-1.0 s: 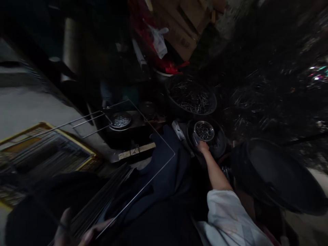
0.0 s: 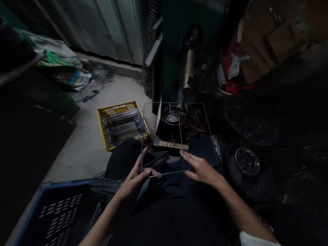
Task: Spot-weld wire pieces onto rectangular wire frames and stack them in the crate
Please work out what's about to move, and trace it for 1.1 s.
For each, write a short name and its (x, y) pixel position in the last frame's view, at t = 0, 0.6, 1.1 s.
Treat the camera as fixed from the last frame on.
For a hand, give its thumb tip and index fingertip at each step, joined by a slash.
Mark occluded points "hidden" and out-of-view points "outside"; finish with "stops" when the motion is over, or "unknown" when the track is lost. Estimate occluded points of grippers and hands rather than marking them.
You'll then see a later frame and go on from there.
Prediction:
rectangular wire frame: (178, 137) (179, 132) (179, 129)
straight wire rod: (181, 140) (184, 133) (183, 131)
left hand: (151, 169)/(146, 150) (152, 161)/(147, 145) (152, 158)/(148, 143)
right hand: (187, 171)/(180, 152) (191, 165)/(182, 146) (190, 162)/(182, 143)

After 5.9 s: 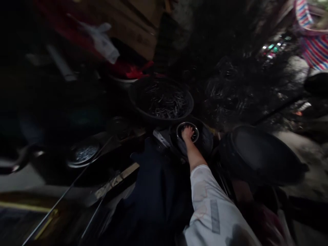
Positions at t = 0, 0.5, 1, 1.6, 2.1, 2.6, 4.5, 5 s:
rectangular wire frame: hidden hidden (72, 192) (3, 218) outside outside hidden hidden

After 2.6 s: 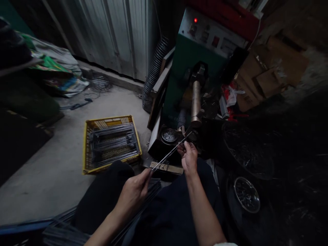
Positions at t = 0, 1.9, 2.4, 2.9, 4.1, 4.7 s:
rectangular wire frame: (172, 152) hidden hidden (178, 150) (184, 137) (182, 138)
right hand: (185, 142)/(186, 144) (251, 179)/(250, 179) (244, 194)/(245, 193) (229, 169)/(227, 171) (185, 140)/(186, 143) (187, 138)/(186, 141)

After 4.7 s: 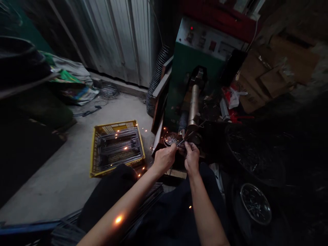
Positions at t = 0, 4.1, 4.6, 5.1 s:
rectangular wire frame: (182, 141) (113, 149) stops
rectangular wire frame: hidden (152, 195) (163, 192) (173, 191)
U-shaped wire piece: hidden (258, 184) (236, 197) (179, 160)
left hand: (175, 149)/(174, 150) outside/(112, 223) outside/(132, 213) outside/(140, 213)
right hand: (186, 141)/(185, 144) (251, 183)/(253, 177) (246, 193)/(244, 191) (184, 152)/(185, 155)

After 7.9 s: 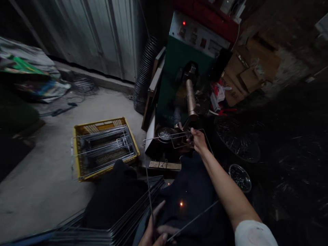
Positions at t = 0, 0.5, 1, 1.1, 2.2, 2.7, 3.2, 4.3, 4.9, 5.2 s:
rectangular wire frame: (182, 178) (180, 177) (175, 173) (175, 171) (192, 169) (184, 182) (186, 172) (185, 163) (185, 156) (184, 153)
U-shaped wire piece: (179, 141) (177, 140) (177, 140) (176, 139) hidden (182, 150) (181, 141) (185, 135) (186, 128) (185, 128)
straight wire rod: hidden hidden hidden hidden hidden hidden (240, 183) (190, 166) (189, 159) (188, 158)

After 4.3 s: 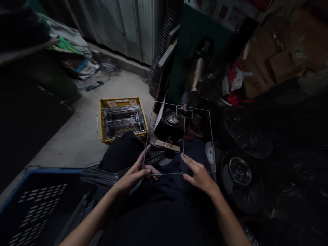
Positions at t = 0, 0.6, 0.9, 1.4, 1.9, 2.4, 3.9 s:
rectangular wire frame: (179, 138) (181, 132) (180, 129) (182, 103) (182, 91) (183, 90) hidden
U-shaped wire piece: (184, 113) (185, 106) (184, 106) (186, 85) (185, 73) (185, 72) hidden
straight wire rod: (184, 142) (185, 136) (184, 135) (186, 108) (185, 95) (185, 93) hidden
left hand: (151, 168)/(147, 148) (154, 157)/(150, 139) (154, 154)/(151, 137) (159, 121)/(156, 107) (161, 105)/(157, 94) (161, 103)/(158, 93) unknown
right hand: (186, 174)/(181, 155) (187, 164)/(182, 146) (187, 162)/(182, 144) (188, 128)/(190, 117) (190, 113)/(194, 104) (193, 112)/(199, 105) (241, 169)/(240, 168)

